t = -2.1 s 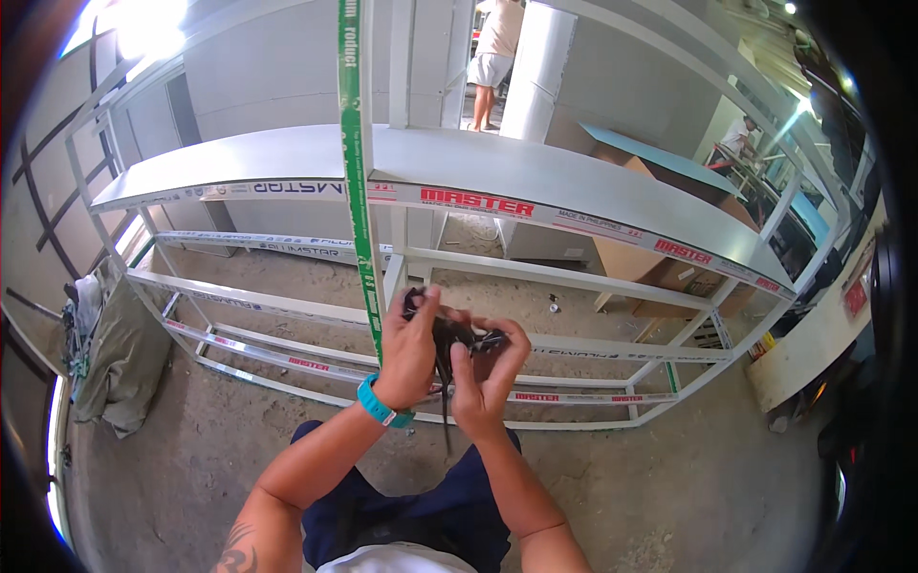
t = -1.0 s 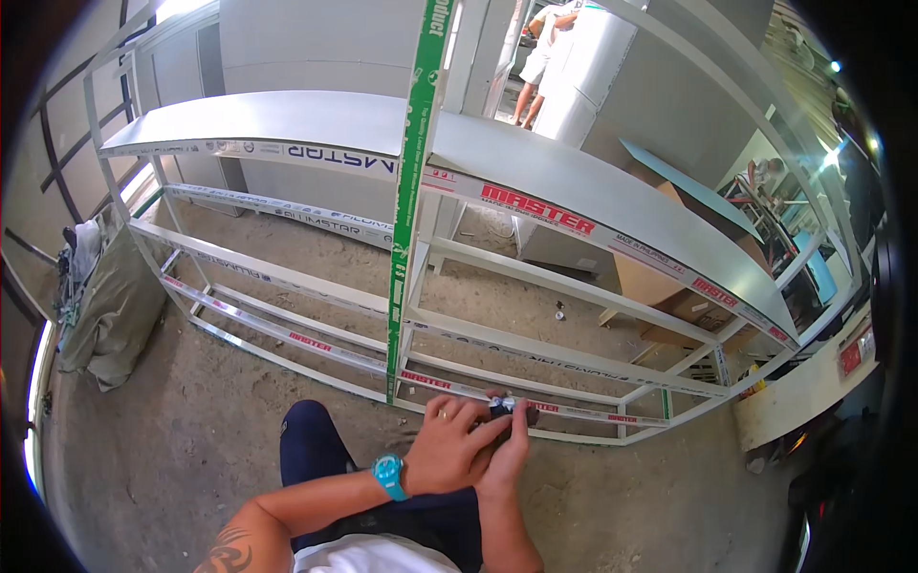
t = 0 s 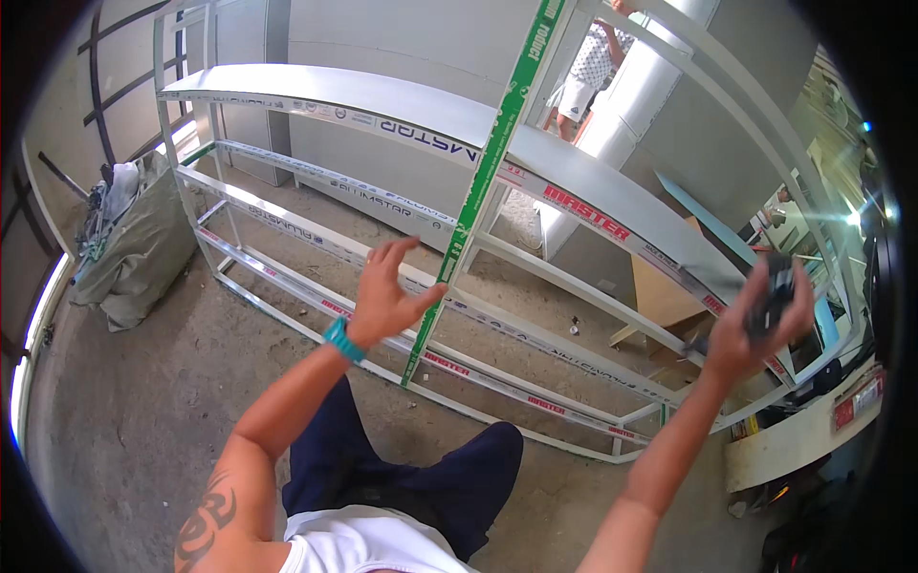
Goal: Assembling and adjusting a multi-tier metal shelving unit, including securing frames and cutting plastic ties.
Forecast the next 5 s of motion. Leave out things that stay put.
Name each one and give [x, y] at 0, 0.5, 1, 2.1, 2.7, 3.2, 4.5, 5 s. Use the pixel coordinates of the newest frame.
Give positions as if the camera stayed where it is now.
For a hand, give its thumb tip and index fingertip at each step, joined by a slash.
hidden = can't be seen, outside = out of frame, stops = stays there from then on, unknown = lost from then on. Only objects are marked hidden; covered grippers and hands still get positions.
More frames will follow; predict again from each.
crumpled wad of black plastic film: [770, 297] [685, 224] [680, 203] stops
left hand: [441, 283]/[424, 254] [457, 294]/[438, 289] [357, 230]/[316, 231] [313, 244]/[326, 259] [438, 225]/[436, 223] [446, 224]/[450, 227] stops
right hand: [751, 267]/[786, 258] [661, 230]/[700, 199] [619, 226]/[619, 194] [622, 222]/[612, 189] stops

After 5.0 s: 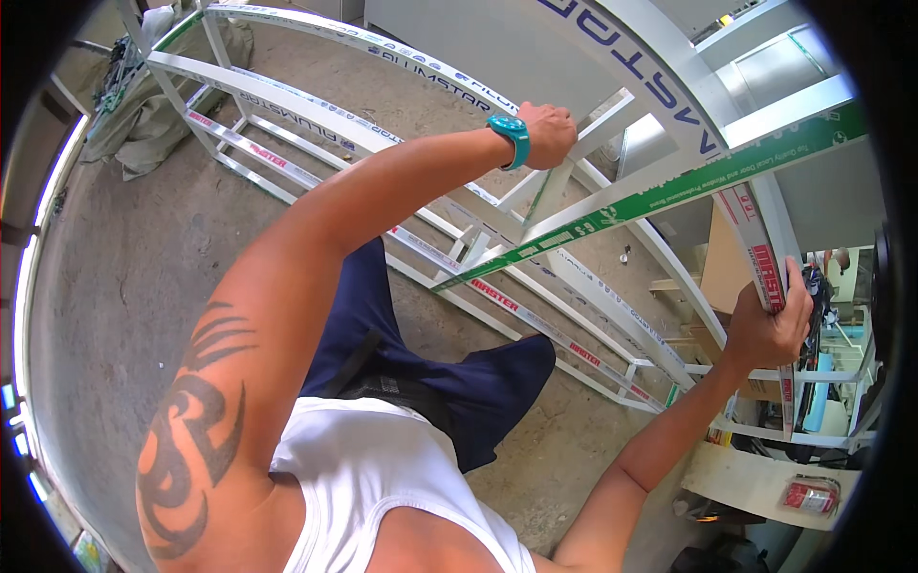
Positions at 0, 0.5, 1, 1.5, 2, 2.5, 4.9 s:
left hand: [561, 139]/[557, 137] [556, 140]/[559, 146] [555, 139]/[553, 144] [556, 141]/[556, 148] [561, 142]/[554, 137] [533, 138]/[532, 132] unknown
right hand: [769, 279]/[787, 257] [768, 279]/[786, 258] [767, 275]/[785, 256] [768, 277]/[786, 258] [769, 280]/[788, 262] [755, 243]/[775, 247] [758, 267]/[767, 241]

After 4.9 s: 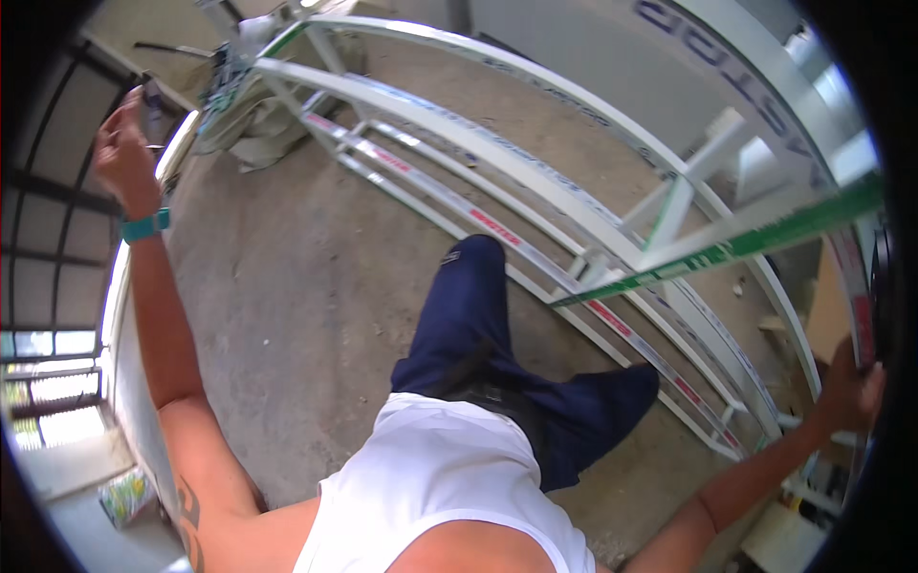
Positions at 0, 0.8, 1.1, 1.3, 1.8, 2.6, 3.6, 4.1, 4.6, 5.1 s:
long strips of black protective film: [148, 97] [512, 112] [516, 116] [369, 130] [434, 253] [756, 418] [599, 203] [605, 202] stops
left hand: [121, 107]/[120, 113] [658, 143]/[660, 136] [423, 52]/[431, 30] [269, 192]/[261, 199] [390, 298]/[367, 313] [533, 292]/[542, 239] [631, 133]/[623, 116] stops

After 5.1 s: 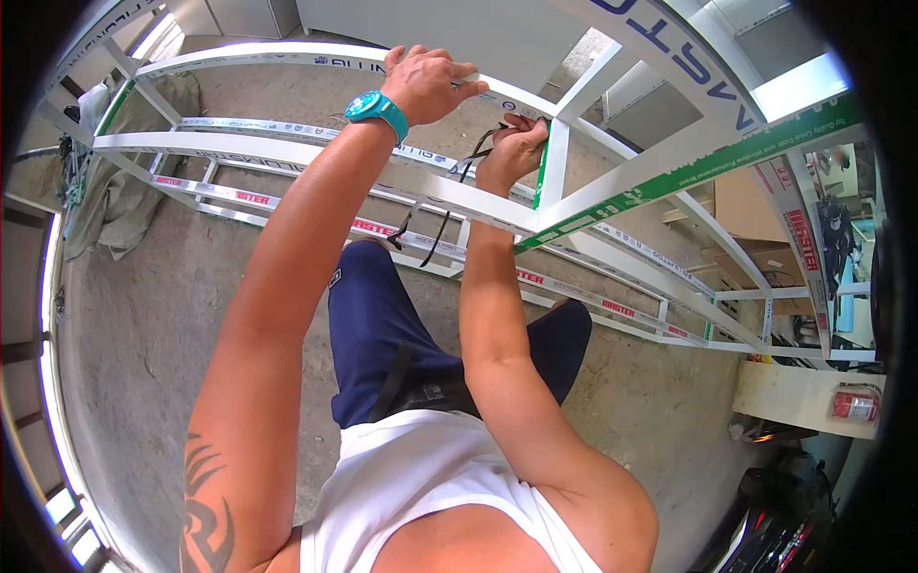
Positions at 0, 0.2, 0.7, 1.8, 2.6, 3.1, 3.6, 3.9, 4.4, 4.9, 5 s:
long strips of black protective film: [473, 160] [471, 161] [472, 162] [472, 155] [469, 158] [417, 227] [372, 230] [361, 261] [431, 253] [298, 364] [309, 349]
left hand: [485, 89]/[470, 73] [482, 90]/[467, 74] [482, 89]/[469, 74] [483, 90]/[469, 75] [484, 91]/[472, 76] [462, 71]/[448, 42] [341, 216]/[344, 212] [271, 219]/[289, 224] [148, 408]/[154, 410] [249, 343]/[253, 322] [302, 326]/[322, 308]
right hand: [546, 123]/[527, 114] [546, 124]/[527, 113] [546, 123]/[526, 125] [544, 122]/[537, 132] [505, 139]/[499, 145] [423, 181]/[416, 189] [372, 226]/[367, 231] [333, 274]/[341, 273] [441, 236]/[447, 232] [319, 414]/[307, 391] [322, 394]/[304, 350]

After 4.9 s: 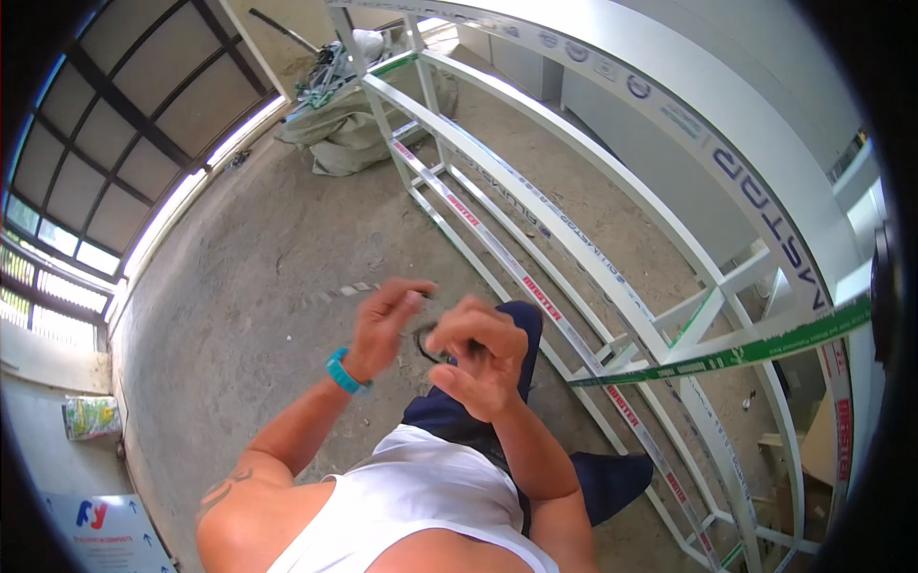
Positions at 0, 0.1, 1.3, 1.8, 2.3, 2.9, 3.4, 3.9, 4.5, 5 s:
long strips of black protective film: [433, 338] [461, 328] [637, 382] [698, 415] [713, 383] [708, 374] [717, 376] [722, 387] [738, 387] [739, 388]
left hand: [401, 302]/[414, 291] [463, 313]/[483, 312] [578, 388]/[607, 346] [710, 191]/[755, 153] [795, 119]/[808, 124] [750, 90]/[731, 78] [767, 115]/[760, 104] [787, 168]/[786, 139] [665, 331]/[667, 324] [664, 341]/[667, 339]
right hand: [436, 370]/[438, 352] [453, 357]/[464, 322] [639, 363]/[649, 366] [691, 397]/[704, 401] [702, 372]/[713, 382] [696, 369]/[707, 375] [703, 368]/[713, 377] [710, 363]/[717, 382] [728, 368]/[731, 377] [726, 369]/[741, 364]

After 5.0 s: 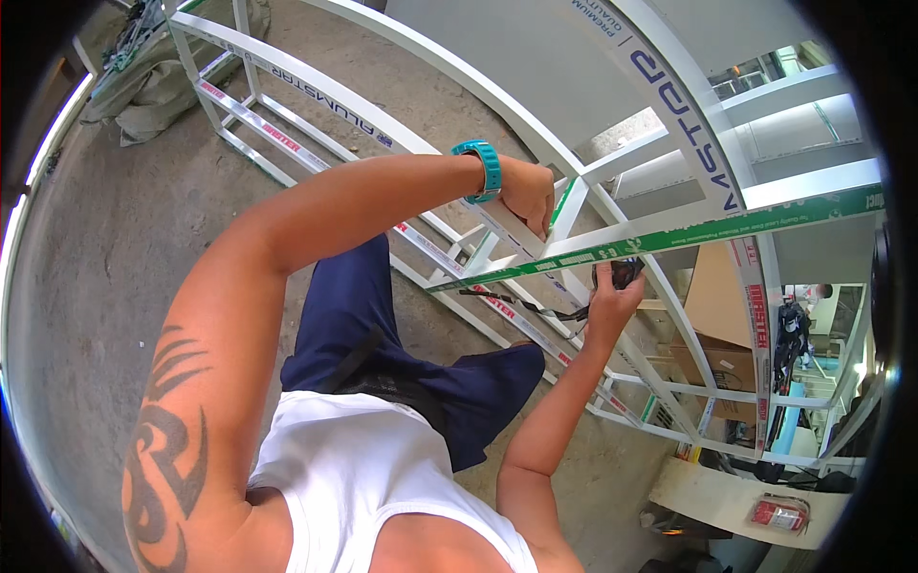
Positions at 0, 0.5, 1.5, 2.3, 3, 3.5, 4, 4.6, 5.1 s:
right hand: [604, 257]/[618, 252] [591, 258]/[606, 251] [592, 258]/[605, 260] [588, 258]/[602, 261] [589, 256]/[602, 266] [591, 255]/[603, 267] [590, 254]/[603, 259] stops

